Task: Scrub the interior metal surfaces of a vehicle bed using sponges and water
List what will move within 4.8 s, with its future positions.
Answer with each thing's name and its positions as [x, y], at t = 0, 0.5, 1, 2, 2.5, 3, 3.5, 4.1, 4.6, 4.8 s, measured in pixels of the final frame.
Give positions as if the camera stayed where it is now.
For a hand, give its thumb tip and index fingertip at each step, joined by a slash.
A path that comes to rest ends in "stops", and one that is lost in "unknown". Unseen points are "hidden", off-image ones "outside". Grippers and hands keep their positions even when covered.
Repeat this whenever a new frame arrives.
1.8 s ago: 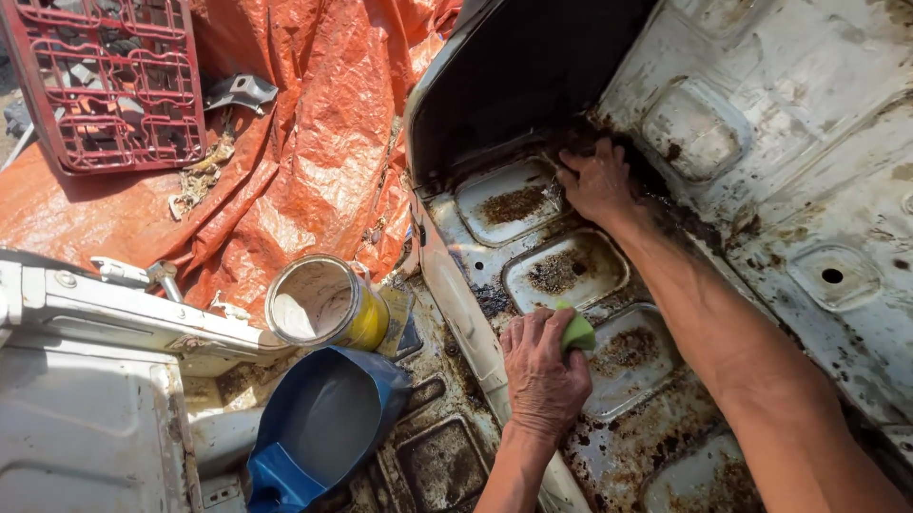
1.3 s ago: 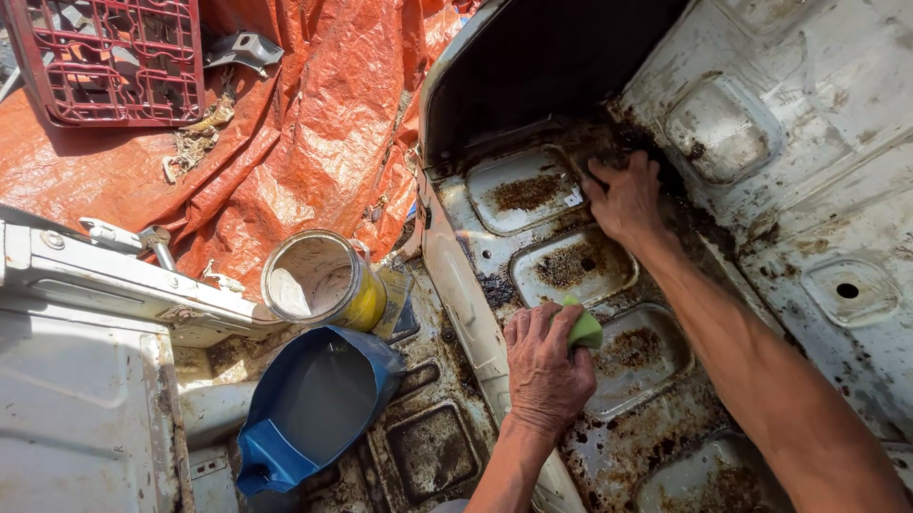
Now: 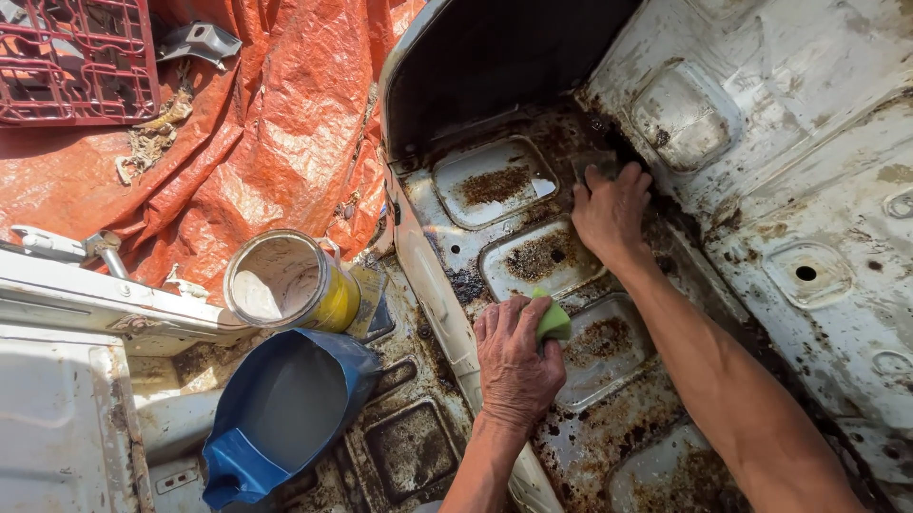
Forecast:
dark gray scrubbing pad: [596, 168] [571, 129] [584, 194] [584, 157] [623, 255] [627, 260] [658, 298] [600, 186] [546, 185] [587, 172]
right hand: [577, 180]/[589, 166] [552, 147]/[558, 132] [576, 221]/[582, 201] [572, 173]/[571, 156] [620, 280]/[624, 262] [623, 292]/[626, 269] [651, 327]/[651, 304] [587, 214]/[594, 196] [526, 213]/[532, 201] [571, 194]/[580, 180]

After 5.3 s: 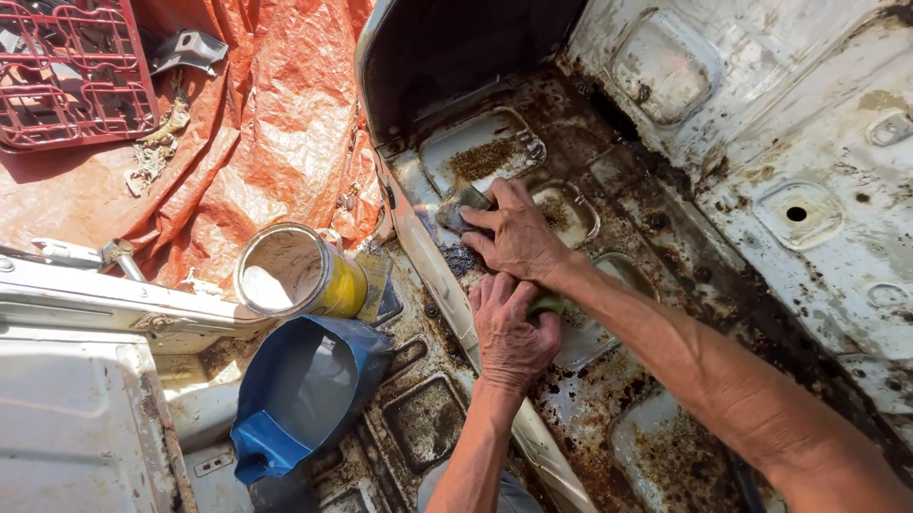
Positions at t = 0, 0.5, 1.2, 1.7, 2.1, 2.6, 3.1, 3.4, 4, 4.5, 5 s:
green sponge: [548, 304] [546, 294] [547, 293] stops
dark gray scrubbing pad: [465, 209] [562, 148] [556, 146] [557, 90] [558, 91] [545, 79] [577, 141] [593, 174] [602, 175] [624, 234] [625, 251]
left hand: [544, 313]/[543, 292] [541, 310]/[545, 284] [542, 310]/[543, 279] [545, 299]/[545, 271] [544, 299]/[543, 269] [543, 301]/[544, 264] [540, 311]/[541, 275] stops
right hand: [465, 234]/[460, 216] [546, 174]/[556, 156] [537, 164]/[544, 155] [540, 112]/[541, 96] [541, 114]/[543, 101] [528, 100]/[533, 85] [562, 157]/[567, 143] [580, 202]/[587, 182] [584, 197]/[592, 181] [613, 259]/[618, 244] [616, 283]/[622, 257]

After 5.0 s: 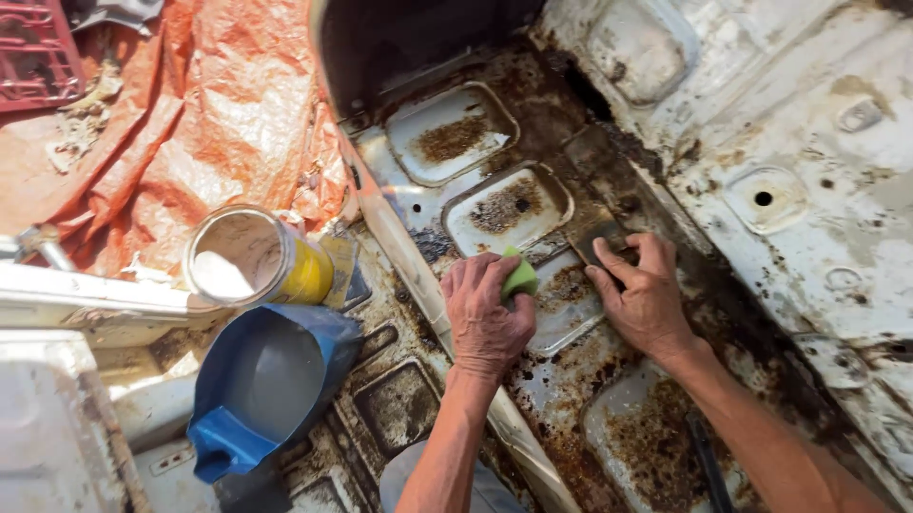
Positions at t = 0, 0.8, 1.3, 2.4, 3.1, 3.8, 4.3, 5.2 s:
green sponge: [519, 275] [443, 200] [438, 198] [434, 197] stops
dark gray scrubbing pad: [598, 237] [594, 214] [500, 265] [488, 293] [478, 288] [501, 334] [487, 260] [580, 209]
left hand: [515, 295]/[517, 261] [442, 213]/[438, 176] [438, 209]/[431, 176] [437, 217]/[426, 183] [438, 214]/[426, 185] [438, 202]/[425, 181] [436, 209]/[424, 181] [432, 215]/[428, 186]
right hand: [589, 270]/[595, 243] [582, 235]/[592, 210] [487, 293]/[488, 274] [486, 329]/[485, 302] [469, 320]/[473, 294] [490, 371]/[492, 343] [482, 277]/[486, 262] [556, 231]/[570, 214]

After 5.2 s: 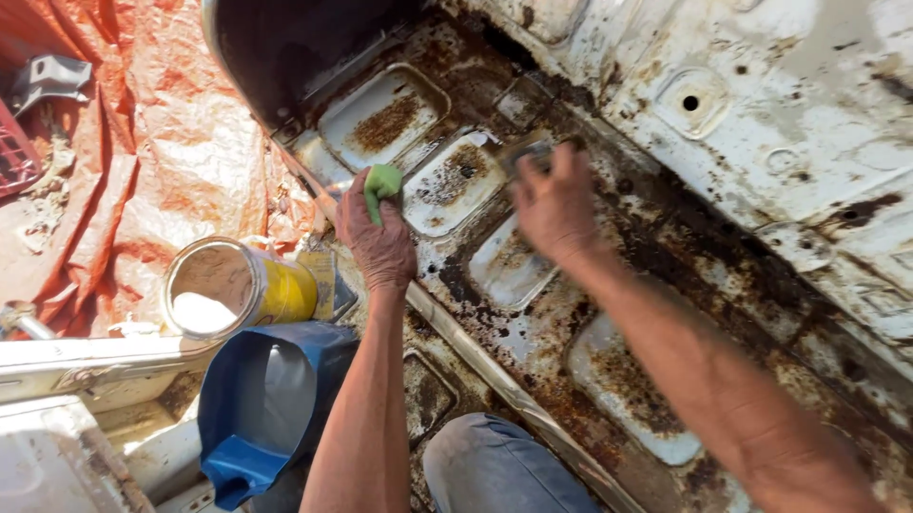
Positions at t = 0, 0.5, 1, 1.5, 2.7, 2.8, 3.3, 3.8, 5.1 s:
dark gray scrubbing pad: [531, 157] [618, 222] [568, 185] [526, 138] [603, 215] [620, 222] [559, 165] [561, 166] [544, 147]
left hand: [387, 195]/[375, 168] [388, 189]/[377, 167] [389, 194]/[380, 167] [392, 181]/[384, 165] [393, 183]/[379, 164] [390, 182]/[377, 161] [389, 181]/[379, 160] [400, 179]/[381, 159] [397, 195]/[385, 161]
right hand: [513, 184]/[522, 164] [618, 256]/[615, 231] [567, 211]/[563, 188] [524, 161]/[522, 145] [613, 250]/[604, 224] [621, 255]/[616, 232] [557, 191]/[552, 171] [562, 191]/[557, 172] [527, 172]/[538, 156]

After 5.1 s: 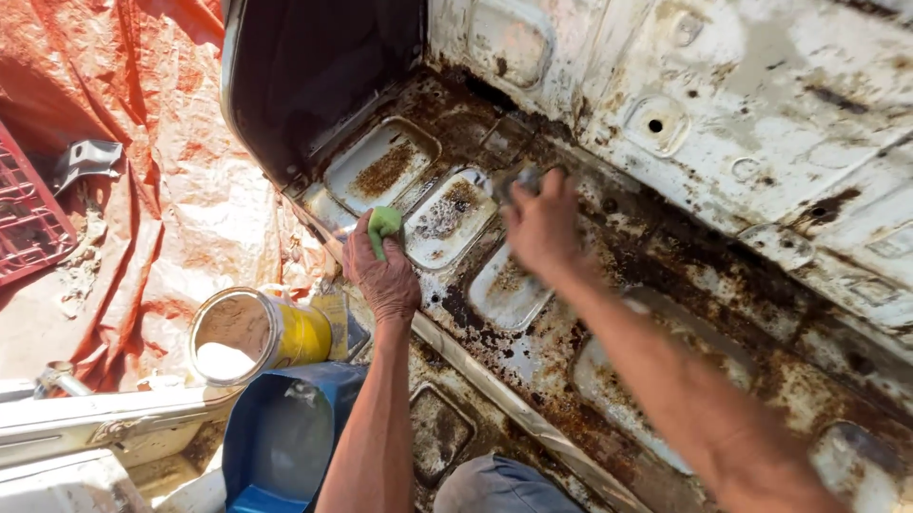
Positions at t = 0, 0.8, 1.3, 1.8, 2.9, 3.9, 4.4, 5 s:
green sponge: [384, 224] [465, 267] stops
dark gray scrubbing pad: [519, 182] [598, 258] [526, 328] [580, 274] [552, 305] [574, 295] [529, 340] [603, 252]
left hand: [388, 237]/[375, 207] [473, 289]/[457, 248] [457, 291]/[443, 250] [457, 287]/[443, 248] [455, 285]/[445, 249] [458, 286]/[446, 250] [457, 289]/[447, 251] [460, 281]/[446, 250]
right hand: [506, 206]/[515, 190] [586, 286]/[597, 263] [517, 365]/[524, 333] [563, 290]/[584, 284] [541, 325]/[549, 307] [553, 319]/[563, 303] [524, 368]/[527, 338] [586, 278]/[599, 267]

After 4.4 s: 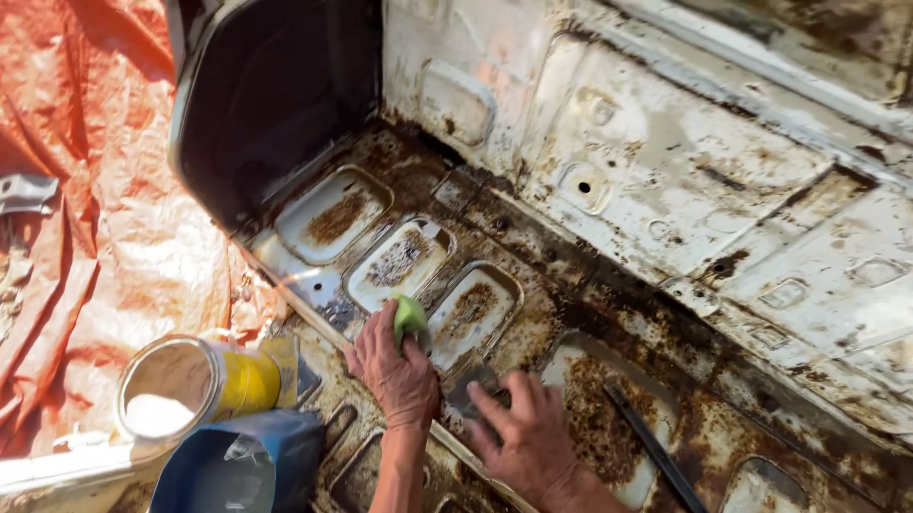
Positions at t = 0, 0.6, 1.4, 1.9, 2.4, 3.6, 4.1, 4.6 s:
green sponge: [409, 319] [409, 318] [405, 321] [456, 352] [488, 350] hidden [500, 409] [472, 345]
dark gray scrubbing pad: [475, 389] [543, 300] [492, 358] [525, 309] [480, 336] [484, 344] [489, 332] [516, 343]
left hand: [405, 339]/[395, 302] [409, 331]/[394, 300] [405, 333]/[394, 303] [451, 373]/[455, 323] [477, 362]/[486, 371] [275, 467]/[261, 466] [506, 427]/[520, 384] [491, 350]/[479, 319]
right hand: [469, 418]/[474, 387] [529, 327]/[542, 315] [486, 375]/[502, 367] [518, 337]/[531, 314] [460, 378]/[477, 361] [473, 376]/[482, 346] [479, 378]/[488, 339] [509, 370]/[514, 337]

